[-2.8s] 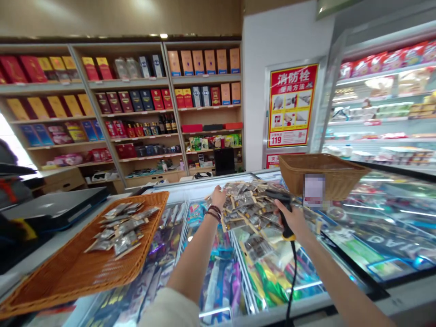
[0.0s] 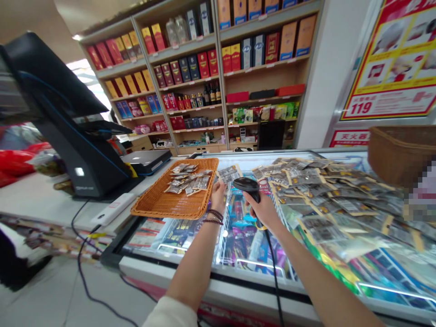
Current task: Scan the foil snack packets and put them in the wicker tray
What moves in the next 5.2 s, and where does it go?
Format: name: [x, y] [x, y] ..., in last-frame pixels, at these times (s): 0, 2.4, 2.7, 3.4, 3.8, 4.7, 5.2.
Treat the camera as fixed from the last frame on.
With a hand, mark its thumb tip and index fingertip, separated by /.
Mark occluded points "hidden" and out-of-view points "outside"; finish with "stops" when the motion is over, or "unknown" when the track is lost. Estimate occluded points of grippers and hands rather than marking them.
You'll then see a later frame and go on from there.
black handheld barcode scanner: [249, 188] [358, 183] [283, 176] [248, 184] [248, 183] [249, 190] [249, 189]
foil snack packet: hidden hidden hidden hidden [202, 170] [225, 177] [225, 177]
left hand: [223, 179]/[223, 182] [261, 175]/[261, 169] [206, 173]/[207, 169] unknown
right hand: [242, 191]/[248, 201] [342, 180]/[347, 195] [276, 175]/[279, 187] [240, 185]/[246, 196] [241, 185]/[247, 195] [242, 192]/[251, 204] [242, 192]/[251, 203]

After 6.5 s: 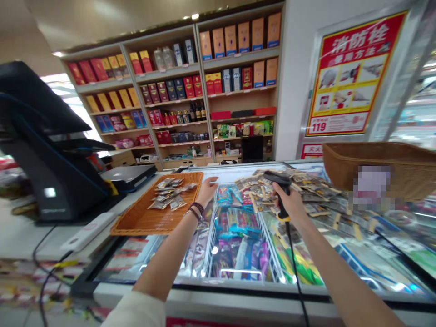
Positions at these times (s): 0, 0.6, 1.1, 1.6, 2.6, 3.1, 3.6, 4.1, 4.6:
black handheld barcode scanner: [279, 183] [220, 196] [222, 195] [224, 195] [233, 191] [243, 200] [240, 202] [242, 200] [296, 186]
foil snack packet: hidden [181, 204] [182, 204] [188, 195] [200, 177] [218, 190] [217, 190] [217, 190] [252, 177]
left hand: [218, 185]/[218, 180] [186, 207]/[186, 206] [183, 208]/[183, 204] unknown
right hand: [271, 182]/[277, 193] [214, 200]/[221, 209] [217, 199]/[223, 208] [218, 198]/[224, 209] [227, 194]/[232, 204] [238, 204]/[245, 214] [235, 207]/[245, 219] [236, 205]/[245, 215] [288, 188]/[295, 199]

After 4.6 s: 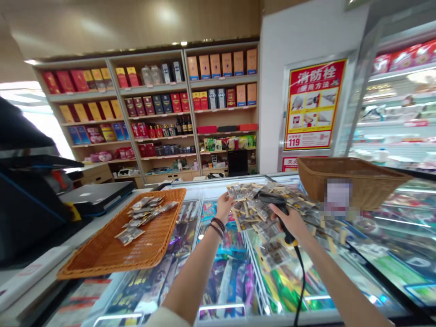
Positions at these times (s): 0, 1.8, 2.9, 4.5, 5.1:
black handheld barcode scanner: [275, 203] [209, 214] [216, 220] [283, 201] [275, 195]
right hand: [267, 204]/[275, 215] [202, 218]/[210, 224] [211, 225]/[220, 236] [275, 202]/[284, 214] [268, 198]/[272, 209]

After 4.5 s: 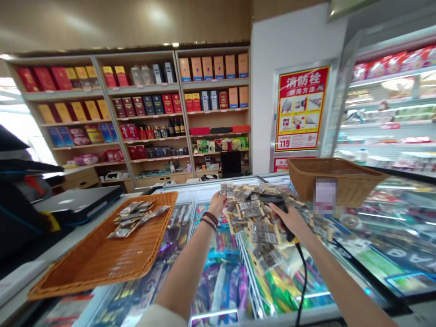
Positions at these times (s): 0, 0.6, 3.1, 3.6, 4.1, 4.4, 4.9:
black handheld barcode scanner: [275, 202] [267, 197] [222, 216] [225, 212] [215, 219] [213, 220] [221, 217]
foil snack packet: hidden hidden [185, 205] [198, 213] [198, 217] stops
right hand: [267, 203]/[275, 215] [259, 200]/[264, 210] [214, 219]/[221, 227] [219, 219]/[224, 228] [209, 227]/[217, 239] [208, 228]/[216, 241] [214, 223]/[221, 233]

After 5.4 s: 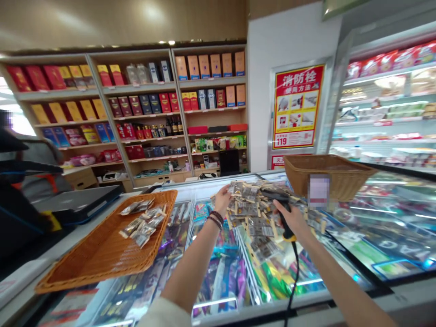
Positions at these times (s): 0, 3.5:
black handheld barcode scanner: [278, 197] [216, 212]
right hand: [270, 199]/[277, 211] [211, 216]/[218, 225]

